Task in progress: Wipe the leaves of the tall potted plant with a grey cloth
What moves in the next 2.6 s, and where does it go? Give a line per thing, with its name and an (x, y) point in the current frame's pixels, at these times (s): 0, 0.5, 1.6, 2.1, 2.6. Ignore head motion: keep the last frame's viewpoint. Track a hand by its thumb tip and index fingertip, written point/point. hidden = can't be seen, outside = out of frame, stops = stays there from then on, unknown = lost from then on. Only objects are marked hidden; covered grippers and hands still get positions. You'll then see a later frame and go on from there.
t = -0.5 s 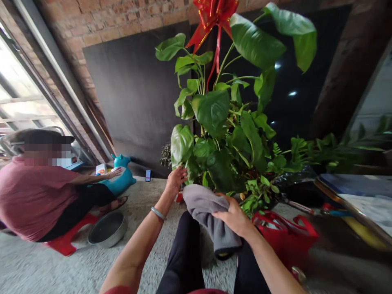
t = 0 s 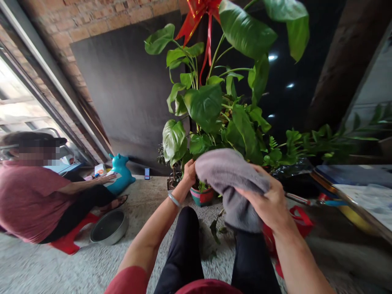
grey cloth: (236, 184) (248, 243) (229, 214) (222, 209) (215, 204)
right hand: (235, 183)/(236, 168) (248, 236)/(241, 224) (229, 203)/(221, 190) unknown

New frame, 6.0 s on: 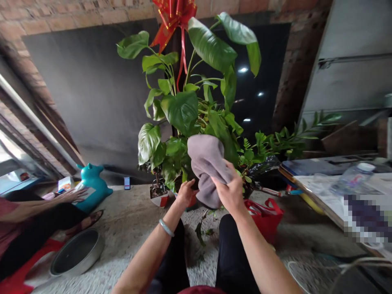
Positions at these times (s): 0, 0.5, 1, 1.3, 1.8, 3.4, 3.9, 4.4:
grey cloth: (208, 167) (205, 174) (205, 176) (206, 212) (208, 216) (230, 227) (210, 225) (201, 214)
right hand: (211, 177)/(211, 165) (210, 183)/(208, 170) (211, 186)/(208, 173) (208, 206)/(201, 192) (212, 216)/(207, 203) (231, 220)/(231, 209) (210, 211)/(207, 204) (201, 205)/(199, 199)

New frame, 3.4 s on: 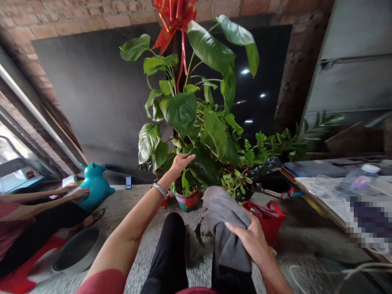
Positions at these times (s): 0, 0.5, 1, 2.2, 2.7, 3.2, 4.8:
grey cloth: (228, 227) (207, 224) (199, 213) (163, 145) (179, 209) (203, 176) hidden
left hand: (193, 154)/(189, 159) (183, 158)/(178, 162) (180, 166)/(176, 167) (159, 162)/(156, 161) (161, 170)/(158, 171) (196, 183)/(197, 176) (187, 177)/(193, 172)
right hand: (229, 220)/(229, 209) (207, 210)/(205, 203) (199, 205)/(197, 199) (166, 140)/(157, 124) (182, 204)/(178, 195) (207, 183)/(205, 175) unknown

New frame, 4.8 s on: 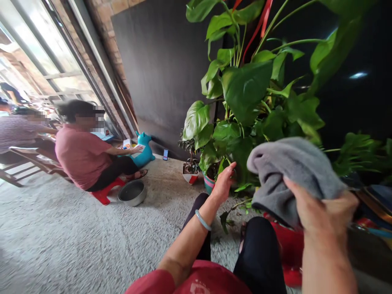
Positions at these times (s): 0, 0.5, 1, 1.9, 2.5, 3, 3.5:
grey cloth: hidden (288, 228) (275, 223) (258, 216) (286, 167) (268, 160) (260, 223)
left hand: (233, 165)/(237, 162) (231, 168)/(232, 162) (238, 169)/(239, 162) (216, 159)/(216, 156) (229, 149)/(231, 152) (234, 155)/(232, 159) (232, 163)/(224, 170)

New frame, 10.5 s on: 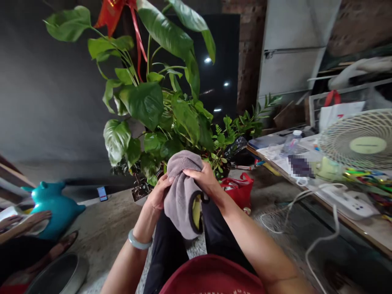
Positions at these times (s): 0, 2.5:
grey cloth: (184, 192) (187, 147)
right hand: (181, 170)/(180, 162) (182, 159)/(187, 153)

